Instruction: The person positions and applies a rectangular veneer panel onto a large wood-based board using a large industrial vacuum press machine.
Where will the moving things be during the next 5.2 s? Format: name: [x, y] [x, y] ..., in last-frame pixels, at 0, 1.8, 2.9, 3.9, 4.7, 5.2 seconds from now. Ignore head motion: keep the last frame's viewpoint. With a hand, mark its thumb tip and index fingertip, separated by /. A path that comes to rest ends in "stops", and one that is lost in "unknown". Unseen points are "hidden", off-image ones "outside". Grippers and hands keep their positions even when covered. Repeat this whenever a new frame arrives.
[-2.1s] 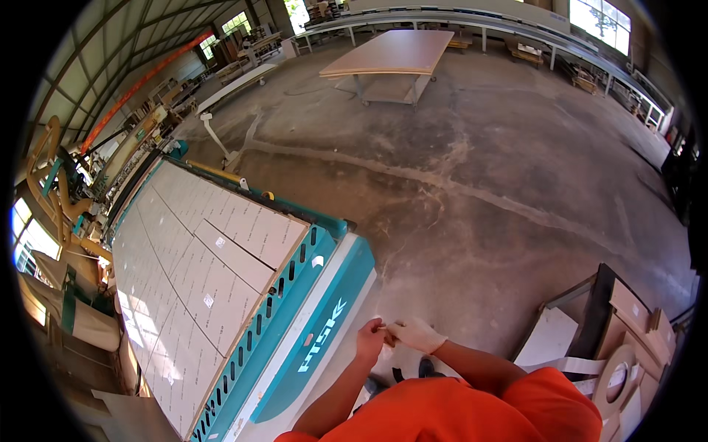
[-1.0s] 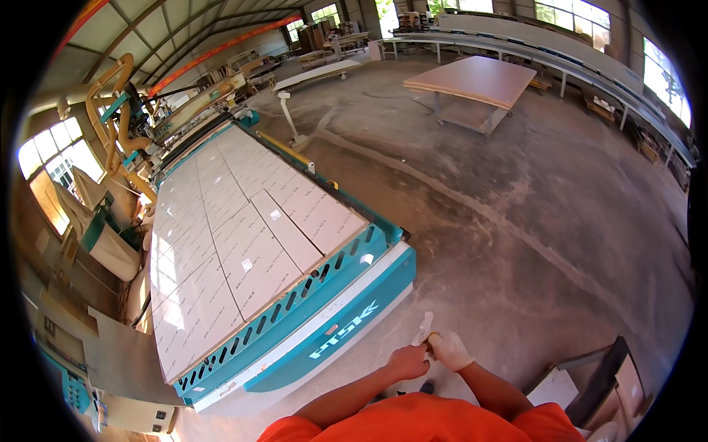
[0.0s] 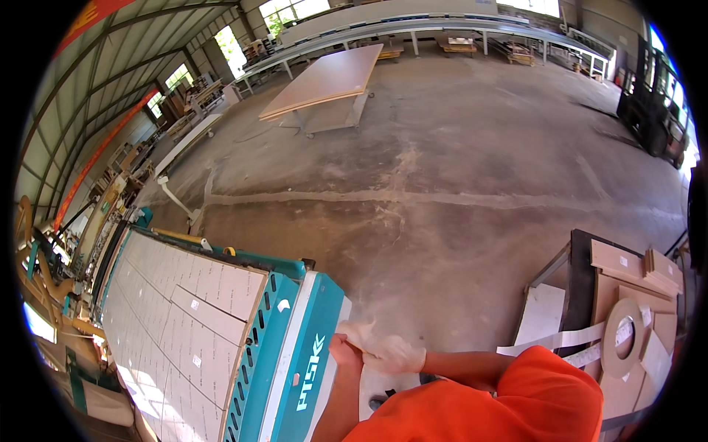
narrow white laminated wood panel: [207, 313] [207, 313] [207, 313] [195, 284] [213, 285] [226, 295]
white work glove: [354, 334] [280, 347] [193, 359] stops
left hand: [346, 332]/[350, 322] [279, 334]/[277, 324] [263, 333]/[244, 319] [245, 305]/[232, 306] [266, 300]/[249, 298] [279, 315]/[278, 316]
right hand: [364, 352]/[356, 346] [293, 334]/[291, 338] [239, 304]/[245, 300] [215, 292]/[212, 311] [259, 316]/[266, 327] [291, 300]/[295, 307]

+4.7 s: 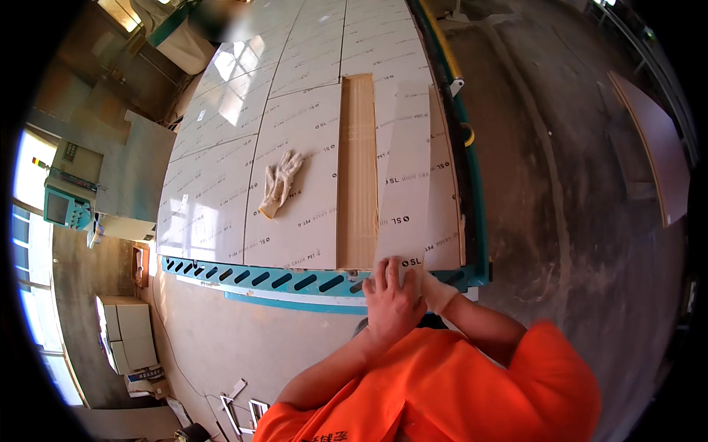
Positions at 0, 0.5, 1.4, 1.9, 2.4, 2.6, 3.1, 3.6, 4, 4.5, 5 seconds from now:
narrow white laminated wood panel: [405, 177] [399, 194] [402, 192] [403, 193] [402, 194] [402, 194] [399, 194] [404, 194] [402, 195] [404, 199] [403, 205]
left hand: [418, 298]/[411, 273] [403, 299]/[400, 298] [406, 298]/[400, 293] [406, 297]/[402, 295] [405, 291]/[400, 288] [403, 295]/[392, 289] [403, 288]/[395, 290] [392, 263]/[382, 264] [395, 297]/[383, 281] [388, 283]/[377, 282] [385, 229]/[379, 225]
right hand: [390, 284]/[379, 290] [427, 307]/[420, 308] [411, 306]/[404, 303] [412, 304]/[405, 302] [412, 301]/[403, 295] [415, 300]/[406, 297] [414, 288]/[407, 301] [415, 287]/[407, 303] [425, 285]/[411, 291] [407, 289]/[407, 306] [410, 289]/[409, 305]

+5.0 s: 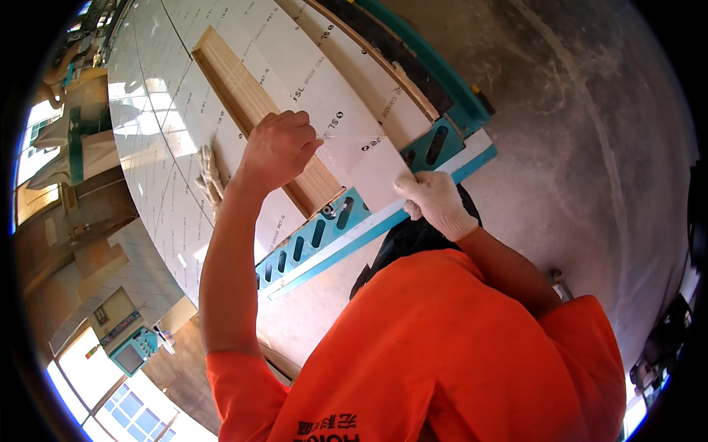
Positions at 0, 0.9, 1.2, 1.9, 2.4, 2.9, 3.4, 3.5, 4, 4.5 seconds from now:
narrow white laminated wood panel: [326, 102] [348, 61] [335, 66] [325, 63] [316, 52] [319, 47] stops
left hand: [313, 144]/[302, 147] [403, 113]/[366, 67] [405, 117]/[397, 118] [225, 63]/[242, 38] [385, 83]/[373, 86] [381, 72]/[378, 75] [373, 69]/[370, 74] stops
right hand: [398, 183]/[411, 202] [447, 150]/[461, 95] [410, 146]/[419, 81] [410, 145]/[418, 84] [408, 146]/[413, 82] [405, 148]/[414, 87] stops

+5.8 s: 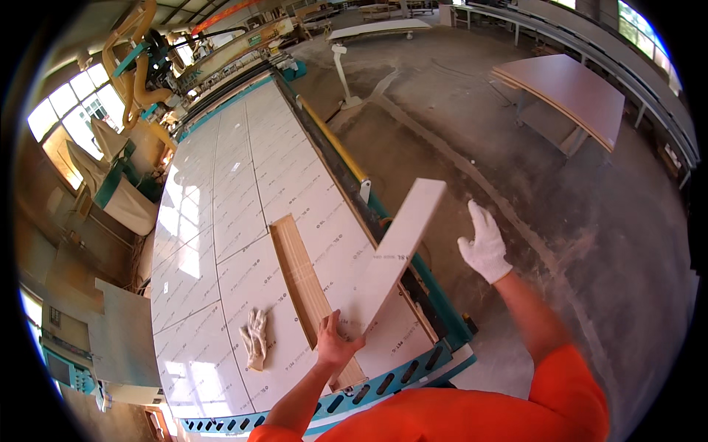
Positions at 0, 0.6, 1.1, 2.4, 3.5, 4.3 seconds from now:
narrow white laminated wood panel: [393, 256] [332, 272] [374, 295] [379, 311] stops
left hand: [363, 338]/[340, 311] [365, 329]/[342, 324] [399, 349]/[395, 350] [413, 360]/[408, 367] stops
right hand: [465, 243]/[469, 209] [441, 336]/[443, 313] [443, 361]/[442, 352] [422, 363]/[414, 359] stops

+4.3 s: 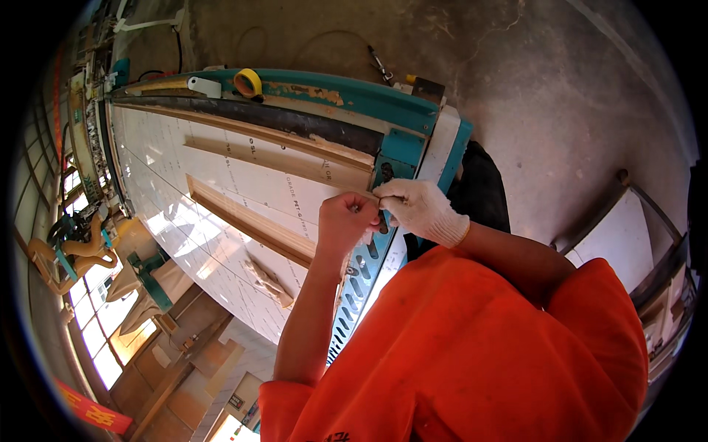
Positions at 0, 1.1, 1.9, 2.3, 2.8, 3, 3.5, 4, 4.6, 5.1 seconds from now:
narrow white laminated wood panel: [280, 192] [278, 192] [277, 191] [276, 193] [275, 191] [274, 191] [276, 179] [278, 176] [276, 196] [272, 193]
clear protective plastic film: hidden hidden hidden hidden [353, 218] [341, 220] [377, 197] [349, 197] [360, 174] [374, 165]
left hand: [372, 205]/[374, 209] [366, 203]/[369, 215] [363, 206]/[367, 216] [370, 203]/[369, 220] [349, 218]/[352, 227] [335, 222]/[335, 231] [379, 198]/[374, 207] [347, 208]/[343, 215] [354, 179]/[349, 173] [381, 173]/[366, 168]
right hand: [388, 199]/[378, 197] [387, 198]/[377, 198] [382, 189]/[374, 193] [380, 188]/[372, 195] [375, 208]/[386, 212] [375, 201]/[383, 206] [385, 176]/[391, 181] [391, 167]/[395, 171] [390, 183]/[364, 131] [381, 191]/[346, 144]

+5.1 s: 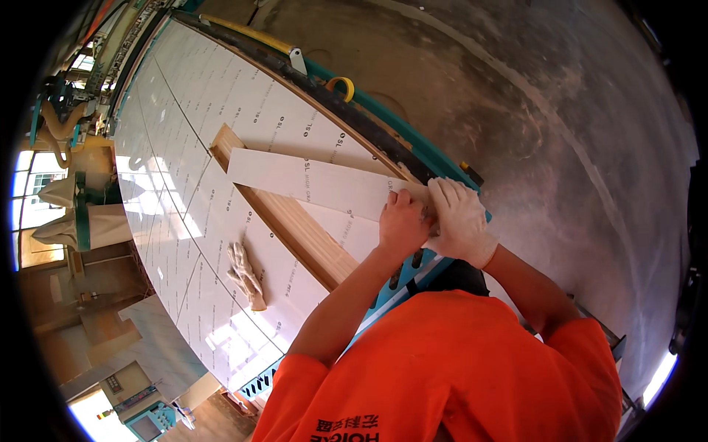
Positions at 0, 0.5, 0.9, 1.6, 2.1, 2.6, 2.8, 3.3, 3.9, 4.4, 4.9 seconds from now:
narrow white laminated wood panel: [335, 187] [335, 187] [339, 188] [326, 182] [326, 184] [328, 185] [330, 182] [328, 184] [326, 181] [307, 163] [587, 52]
clear protective plastic film: [425, 210] [306, 193] [318, 191] [53, 224] [238, 220] [242, 214] [242, 215] [243, 225] [291, 264] [304, 256] [458, 223]
left hand: [428, 218]/[417, 210] [278, 192]/[279, 197] [298, 165]/[303, 166] [49, 221]/[47, 211] [292, 198]/[292, 187] [297, 197]/[296, 193] [299, 204]/[295, 198] [298, 241]/[293, 237] [307, 258]/[308, 267] [344, 219]/[341, 204] [528, 235]/[527, 208]
right hand: [430, 230]/[434, 181] [432, 232]/[434, 184] [373, 223]/[371, 170] [371, 216]/[369, 168] [368, 219]/[365, 170] [368, 220]/[364, 171] [369, 222]/[364, 171] [368, 223]/[363, 172] [366, 215]/[360, 170] [401, 259]/[412, 204] [572, 187]/[590, 141]

